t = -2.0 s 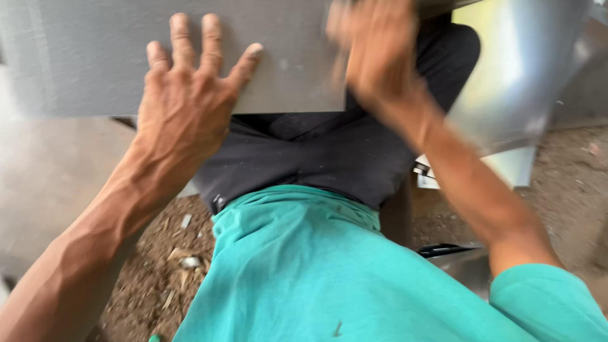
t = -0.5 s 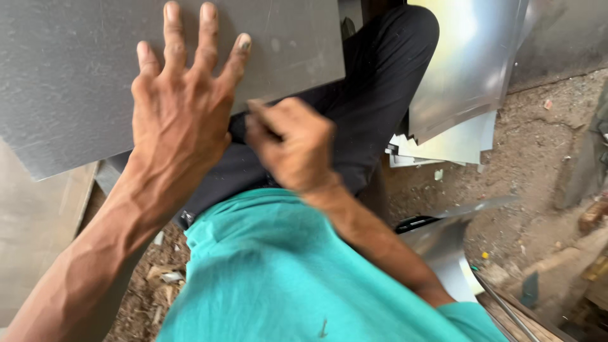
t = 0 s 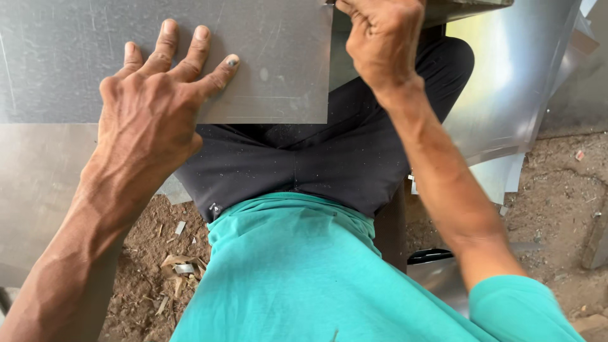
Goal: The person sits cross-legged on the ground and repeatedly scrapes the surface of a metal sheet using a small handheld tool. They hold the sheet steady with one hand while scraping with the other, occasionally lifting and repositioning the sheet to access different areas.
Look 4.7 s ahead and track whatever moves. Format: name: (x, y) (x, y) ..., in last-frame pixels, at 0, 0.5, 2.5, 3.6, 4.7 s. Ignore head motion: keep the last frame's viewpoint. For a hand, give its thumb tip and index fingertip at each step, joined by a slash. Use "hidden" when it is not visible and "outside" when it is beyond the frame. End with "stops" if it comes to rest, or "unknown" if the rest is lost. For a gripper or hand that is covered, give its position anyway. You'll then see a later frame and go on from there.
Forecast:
gray metal sheet: (143, 43) (149, 42) (65, 170) stops
gray metal sheet: hidden hidden hidden outside (243, 21)
small metal scraping tool: hidden hidden (411, 145) (365, 116) (427, 99)
left hand: (187, 117)/(237, 67) (180, 106)/(232, 63) unknown

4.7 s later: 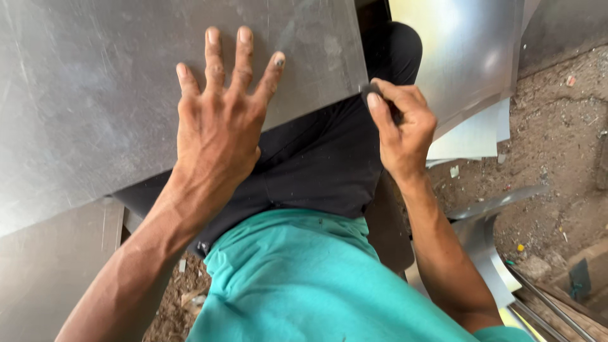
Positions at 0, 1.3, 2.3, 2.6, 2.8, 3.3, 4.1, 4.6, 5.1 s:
gray metal sheet: (152, 76) (85, 71) (106, 93) (121, 104) (135, 94) (162, 86) (158, 89) (60, 108) (62, 95)
small metal scraping tool: (371, 93) (295, 80) (274, 147) (279, 79) (291, 191) (251, 136) (279, 136) (274, 111) (268, 84)
left hand: (237, 123)/(275, 59) (189, 124)/(218, 80) (180, 152)/(203, 102) (178, 143)/(204, 98) (203, 135)/(231, 72) (226, 132)/(249, 71) (213, 143)/(242, 75) (176, 128)/(203, 86) (175, 132)/(201, 90)
right hand: (375, 100)/(377, 90) (305, 70)/(292, 64) (266, 114)/(245, 118) (283, 73)/(275, 78) (303, 178)/(308, 185) (261, 131)/(265, 121) (281, 135)/(288, 133) unknown

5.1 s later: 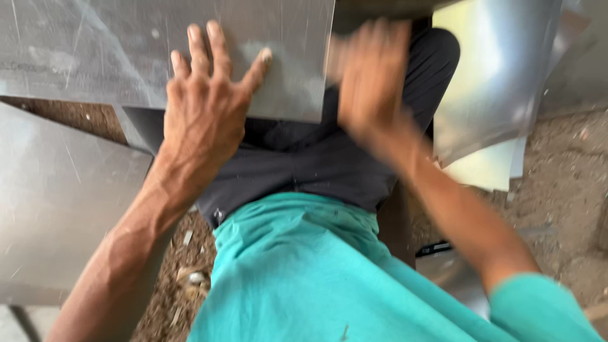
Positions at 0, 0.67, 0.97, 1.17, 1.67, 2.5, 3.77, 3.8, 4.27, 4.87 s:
gray metal sheet: (143, 38) (181, 13) (196, 33) (221, 33) (231, 38) (226, 45) (172, 33) (168, 28) (223, 35) (179, 66)
small metal scraping tool: (332, 59) (402, 35) (375, 40) (334, 175) (328, 96) (411, 100) (355, 33) (349, 72) (429, 58) (333, 116)
left hand: (227, 96)/(261, 61) (242, 65)/(297, 23) (243, 87)/(286, 48) (261, 85)/(307, 39) (275, 102)/(323, 43) (279, 99)/(320, 48) (247, 68)/(286, 34) (243, 71)/(282, 38) (224, 138)/(245, 53) (224, 127)/(255, 78)
right hand: (338, 42)/(325, 38) (409, 30)/(410, 19) (362, 55)/(371, 70) (350, 146)/(354, 156) (340, 92)/(347, 86) (405, 108)/(412, 96) (360, 67)/(361, 64) (355, 89)/(354, 80) (433, 52)/(422, 39) (338, 108)/(326, 109)

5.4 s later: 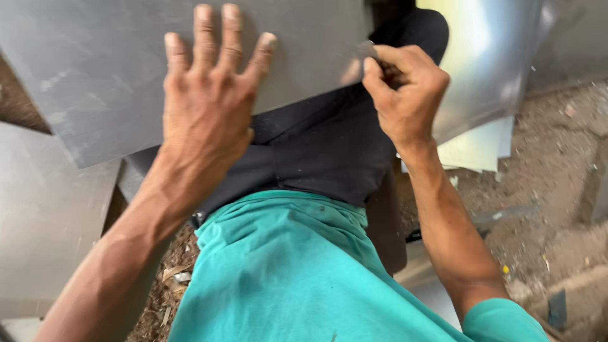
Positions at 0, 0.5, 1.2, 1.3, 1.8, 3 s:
gray metal sheet: (185, 43) (178, 33) (201, 35) (195, 34) (178, 45) (65, 50)
small metal scraping tool: (369, 52) (329, 88) (402, 87) (395, 83) (362, 89) (303, 34)
left hand: (231, 111)/(265, 42) (239, 103)/(268, 46) (230, 102)/(270, 47) (234, 103)/(271, 47) (242, 100)/(273, 46) (131, 101)/(188, 50)
right hand: (363, 62)/(365, 54) (321, 83)/(325, 76) (392, 95)/(391, 75) (397, 94)/(393, 71) (351, 92)/(354, 85) (312, 22)/(289, 12)

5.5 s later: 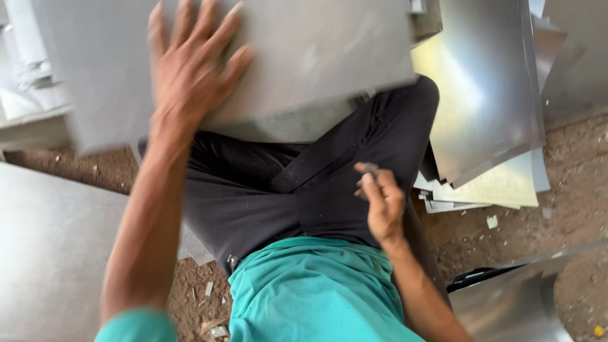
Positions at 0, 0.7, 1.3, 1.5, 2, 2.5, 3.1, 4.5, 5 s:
gray metal sheet: hidden (185, 113) (199, 109) (212, 114) (210, 114) (212, 115) (219, 120) (161, 102) (192, 106)
small metal scraping tool: (371, 172) (335, 85) (348, 200) (383, 119) (384, 123) (434, 108) (304, 166) (322, 118) (383, 101)
right hand: (365, 177)/(357, 168) (337, 81)/(322, 83) (364, 191)/(358, 192) (391, 133)/(394, 126) (384, 128)/(387, 117) (422, 108)/(422, 105) (341, 147)/(347, 140) (327, 112)/(322, 113) (378, 100)/(375, 82)

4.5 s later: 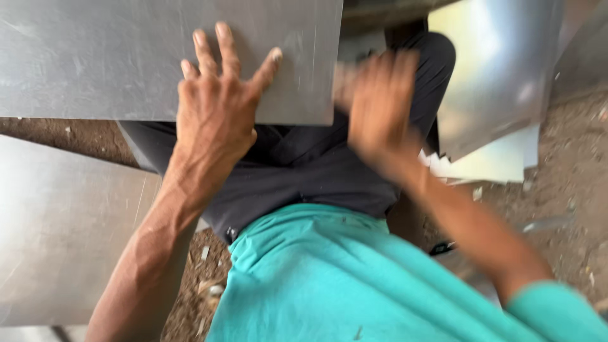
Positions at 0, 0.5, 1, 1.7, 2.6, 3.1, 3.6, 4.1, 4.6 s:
gray metal sheet: (152, 48) (196, 60) (187, 89) (222, 74) (205, 74) (143, 73) (130, 62) (168, 50) (178, 76)
small metal scraping tool: (340, 84) (411, 70) (331, 76) (302, 123) (339, 120) (310, 29) (315, 110) (417, 86) (360, 48)
left hand: (232, 102)/(269, 58) (240, 156)/(240, 55) (222, 136)/(252, 92) (258, 126)/(287, 69) (229, 127)/(270, 71) (225, 110)/(258, 63) (212, 117)/(248, 72) (238, 128)/(244, 30) (240, 118)/(274, 68)
right hand: (347, 77)/(341, 77) (407, 70)/(405, 47) (314, 63)/(315, 66) (314, 123)/(318, 116) (346, 120)/(348, 113) (318, 38)/(294, 33) (313, 129)/(297, 127) (422, 63)/(408, 44) (348, 66)/(362, 85)

